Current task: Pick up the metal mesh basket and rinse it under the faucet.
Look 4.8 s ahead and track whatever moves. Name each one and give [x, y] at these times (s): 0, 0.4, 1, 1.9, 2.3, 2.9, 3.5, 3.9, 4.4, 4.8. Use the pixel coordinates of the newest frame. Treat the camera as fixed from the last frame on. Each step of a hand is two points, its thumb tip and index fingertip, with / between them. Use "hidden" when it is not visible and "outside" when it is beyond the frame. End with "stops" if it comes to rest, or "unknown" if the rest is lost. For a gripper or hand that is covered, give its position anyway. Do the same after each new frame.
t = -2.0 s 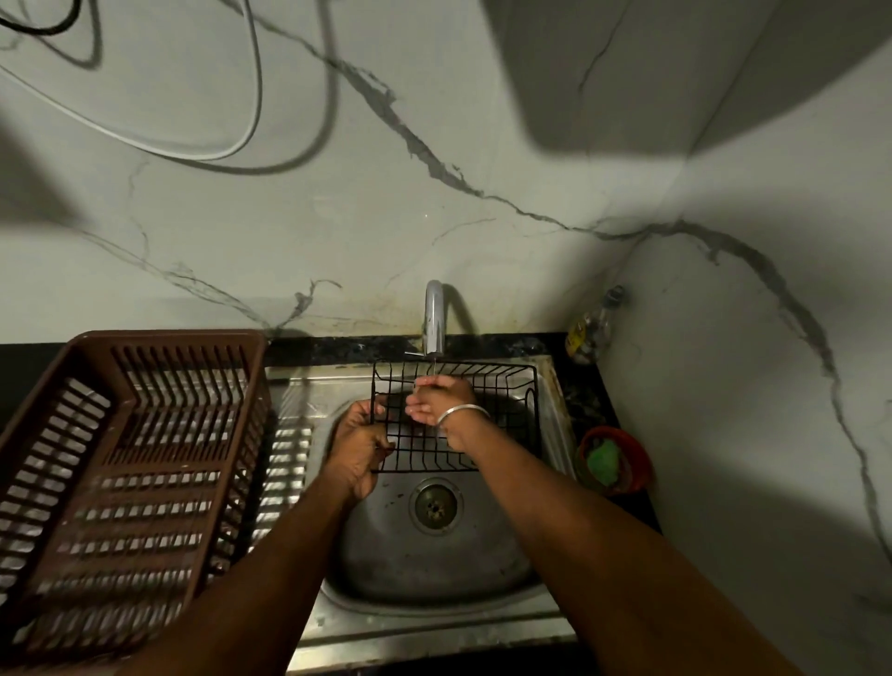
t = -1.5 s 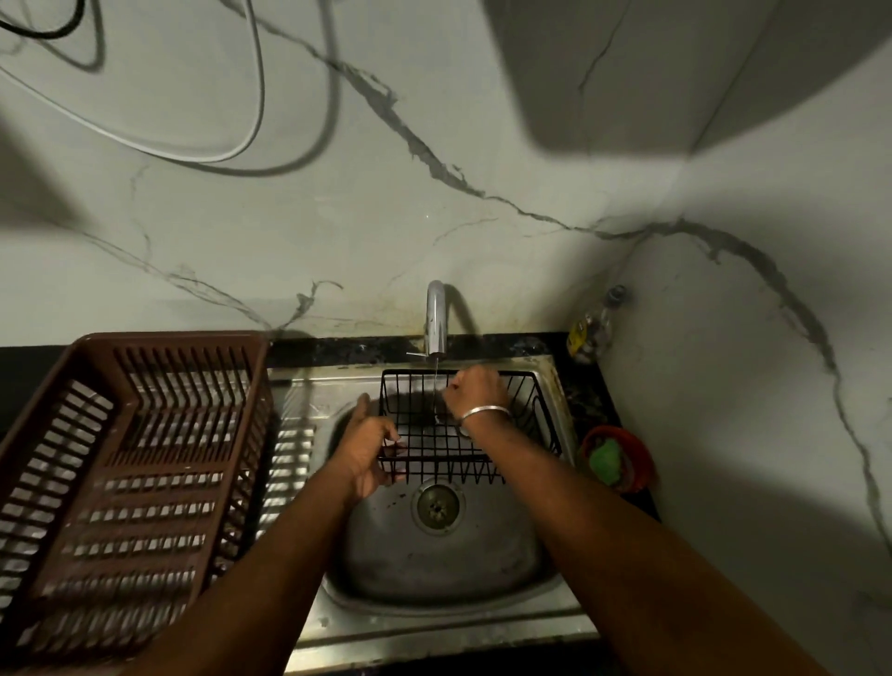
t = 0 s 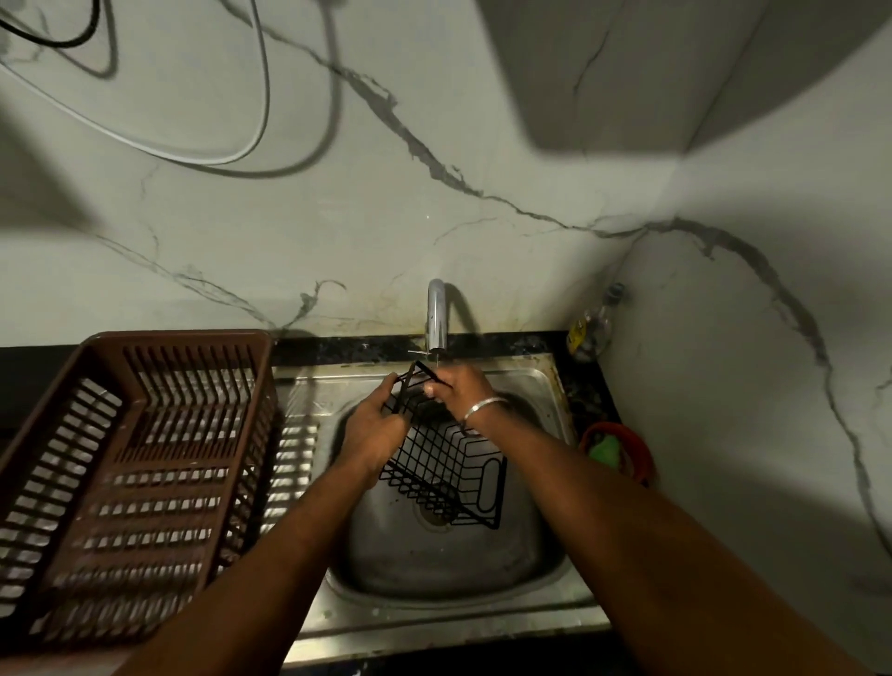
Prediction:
black wire mesh basket: [443, 453] [435, 443] [429, 434] [416, 436] [410, 440] [427, 435] [420, 416] [420, 413] [414, 418] [431, 412]
left hand: [408, 420]/[392, 371] [405, 384]/[401, 375] [373, 383]/[381, 376] [347, 400]/[362, 386] [339, 421]/[353, 400] [391, 434]/[369, 399] [387, 427]/[367, 384] [387, 423]/[370, 382] [381, 425]/[372, 383] [397, 415]/[395, 373]
right hand: [427, 386]/[422, 382] [421, 392]/[416, 389] [428, 384]/[421, 377] [455, 386]/[451, 383] [459, 385]/[452, 382] [485, 408]/[475, 396] [408, 405]/[423, 375] [416, 384]/[434, 361] [432, 379]/[447, 357] [409, 389]/[423, 362]

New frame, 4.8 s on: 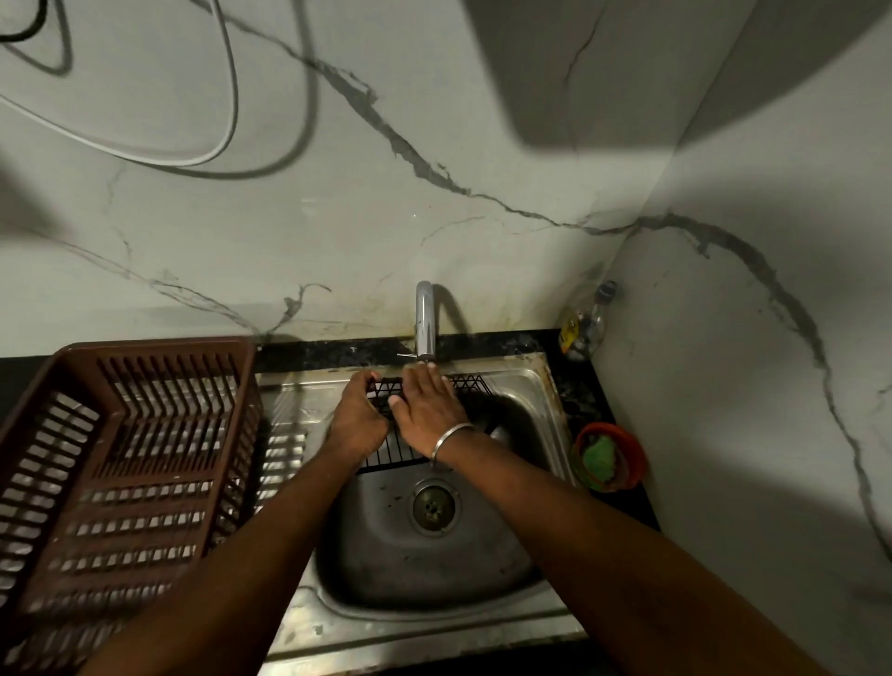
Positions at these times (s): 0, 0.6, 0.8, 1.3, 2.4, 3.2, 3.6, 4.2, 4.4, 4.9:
left hand: [388, 424]/[384, 380] [421, 413]/[422, 372] [430, 400]/[431, 367] [438, 416]/[435, 368] [411, 422]/[432, 359] [413, 403]/[422, 365] [416, 409]/[419, 357] [410, 412]/[430, 363] [419, 415]/[434, 362] [416, 411]/[426, 351]
right hand: [399, 396]/[413, 367] [418, 385]/[424, 362] [412, 381]/[416, 361] [424, 380]/[423, 369] [458, 384]/[454, 374] [431, 424]/[424, 358] [452, 392]/[438, 344] [457, 391]/[428, 372] [468, 383]/[439, 370] [483, 387]/[463, 381]

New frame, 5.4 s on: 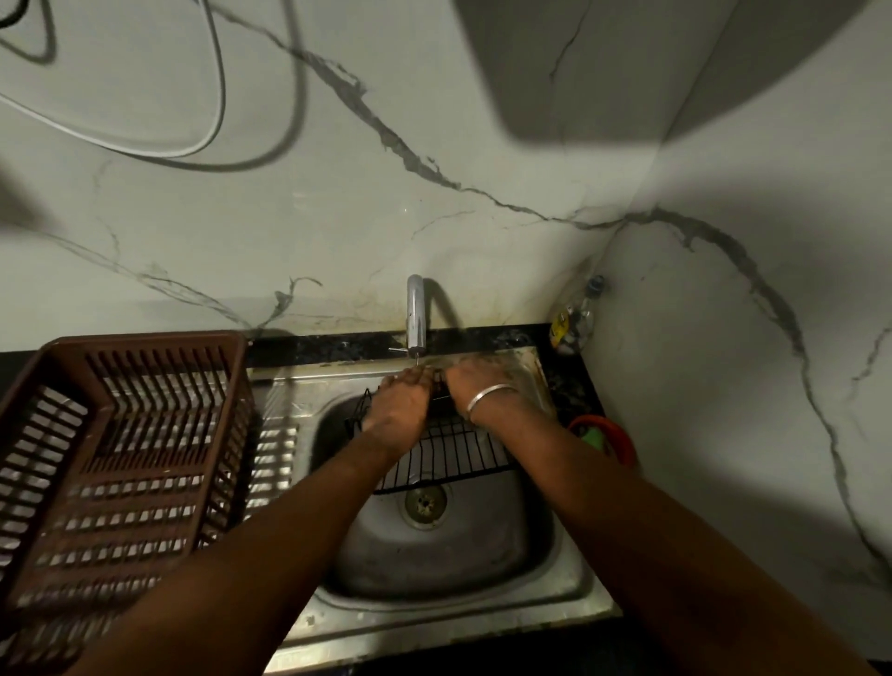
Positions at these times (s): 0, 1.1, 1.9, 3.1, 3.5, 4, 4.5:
black wire mesh basket: [435, 429] [430, 415] [427, 416] [423, 412] stops
left hand: [419, 402]/[427, 358] [401, 379]/[389, 390] [393, 401]/[392, 412] [386, 420]/[367, 404] [386, 418]/[368, 404] [378, 411]/[362, 402] [376, 413]/[363, 400]
right hand: [462, 384]/[455, 371] [489, 414]/[470, 372] [477, 454]/[466, 388] [423, 375]/[438, 342] [397, 388]/[407, 349] [417, 395]/[431, 358] [432, 396]/[447, 359]

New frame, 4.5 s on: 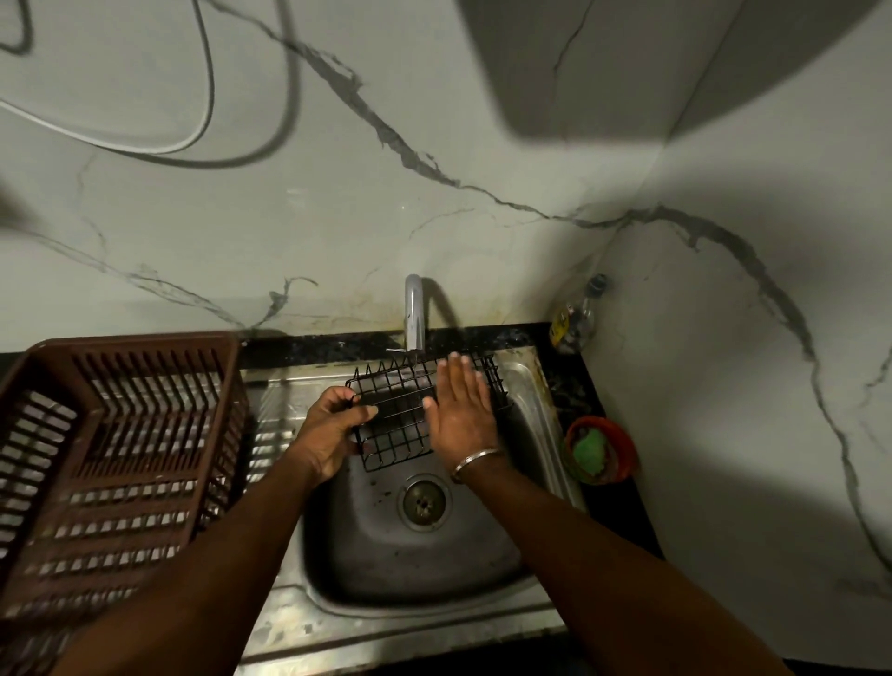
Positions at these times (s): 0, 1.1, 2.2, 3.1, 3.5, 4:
black wire mesh basket: [424, 410] [437, 404] [389, 410] [414, 409] [429, 396] [440, 392]
left hand: [374, 417]/[360, 404] [389, 413]/[375, 392] [335, 429]/[327, 407] [356, 419]/[349, 395] [372, 403]/[365, 378] [385, 395]/[379, 369]
right hand: [430, 399]/[446, 361] [400, 415]/[410, 366] [409, 398]/[434, 354] [416, 455]/[432, 406] [402, 451]/[414, 395] [394, 431]/[396, 375]

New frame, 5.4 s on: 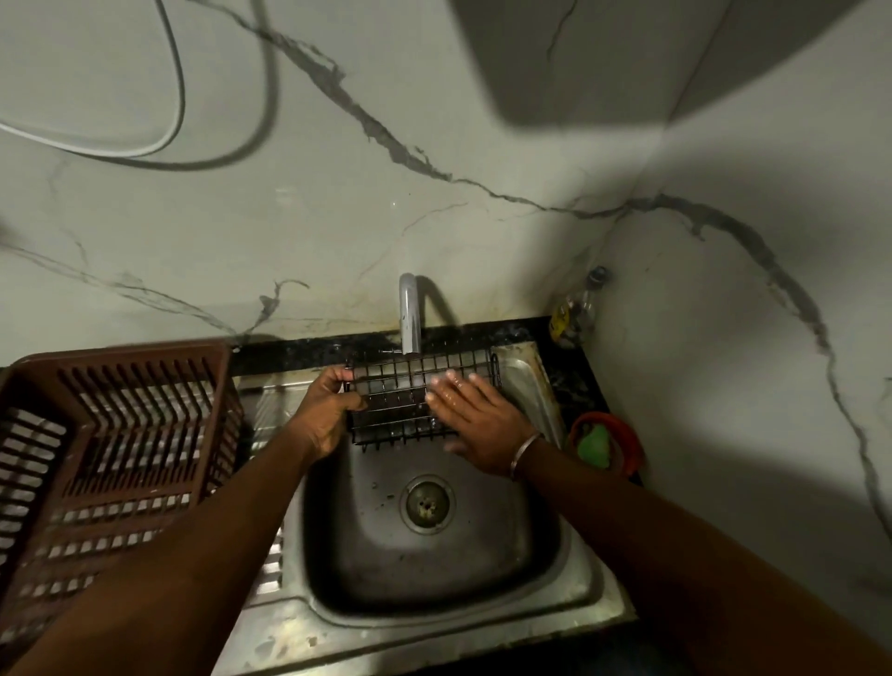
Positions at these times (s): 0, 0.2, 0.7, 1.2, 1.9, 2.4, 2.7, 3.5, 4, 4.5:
black wire mesh basket: [422, 399] [415, 399] [403, 403] [402, 421] [407, 430] [395, 431] [398, 425] [399, 425] [429, 415] [450, 407]
left hand: [362, 410]/[361, 382] [353, 412]/[348, 383] [338, 427]/[333, 398] [347, 442]/[341, 417] [344, 392]/[353, 414] [337, 408]/[340, 434] [337, 403]/[339, 427] [335, 400]/[338, 421] [369, 373]/[373, 403] [392, 357]/[391, 386]
right hand: [445, 441]/[437, 386] [441, 428]/[444, 372] [443, 388]/[465, 340] [452, 369]/[461, 368] [444, 372]/[471, 349] [405, 400]/[420, 361] [399, 401]/[412, 360] [397, 411]/[405, 371] [403, 407]/[413, 366] [399, 407]/[412, 364]

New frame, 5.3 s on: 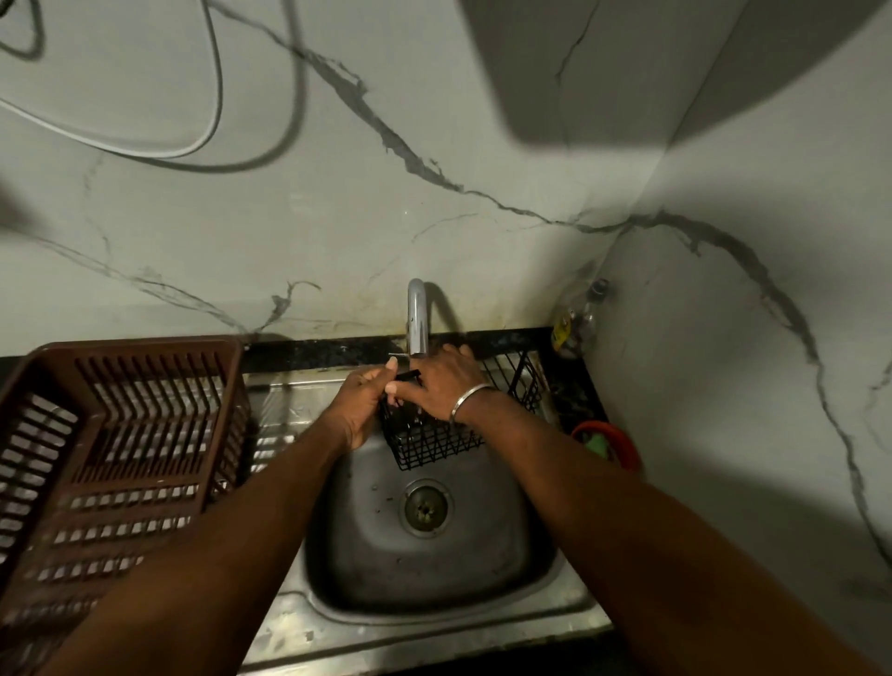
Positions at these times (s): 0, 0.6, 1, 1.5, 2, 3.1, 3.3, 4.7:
black wire mesh basket: [460, 411] [431, 433] [430, 435] [428, 437] [423, 436] [426, 437] [427, 432] [428, 422]
left hand: [398, 358]/[409, 383] [408, 361]/[425, 372] [408, 361]/[407, 391] [413, 377]/[411, 400] [406, 359]/[401, 376] [415, 366]/[432, 375] [415, 368]/[427, 390] [395, 365]/[385, 396]
right hand: [389, 382]/[408, 366] [422, 352]/[420, 370] [426, 344]/[430, 380] [433, 352]/[440, 383] [426, 349]/[444, 380] [404, 354]/[428, 378] [421, 356]/[430, 370] [465, 346]/[475, 369]

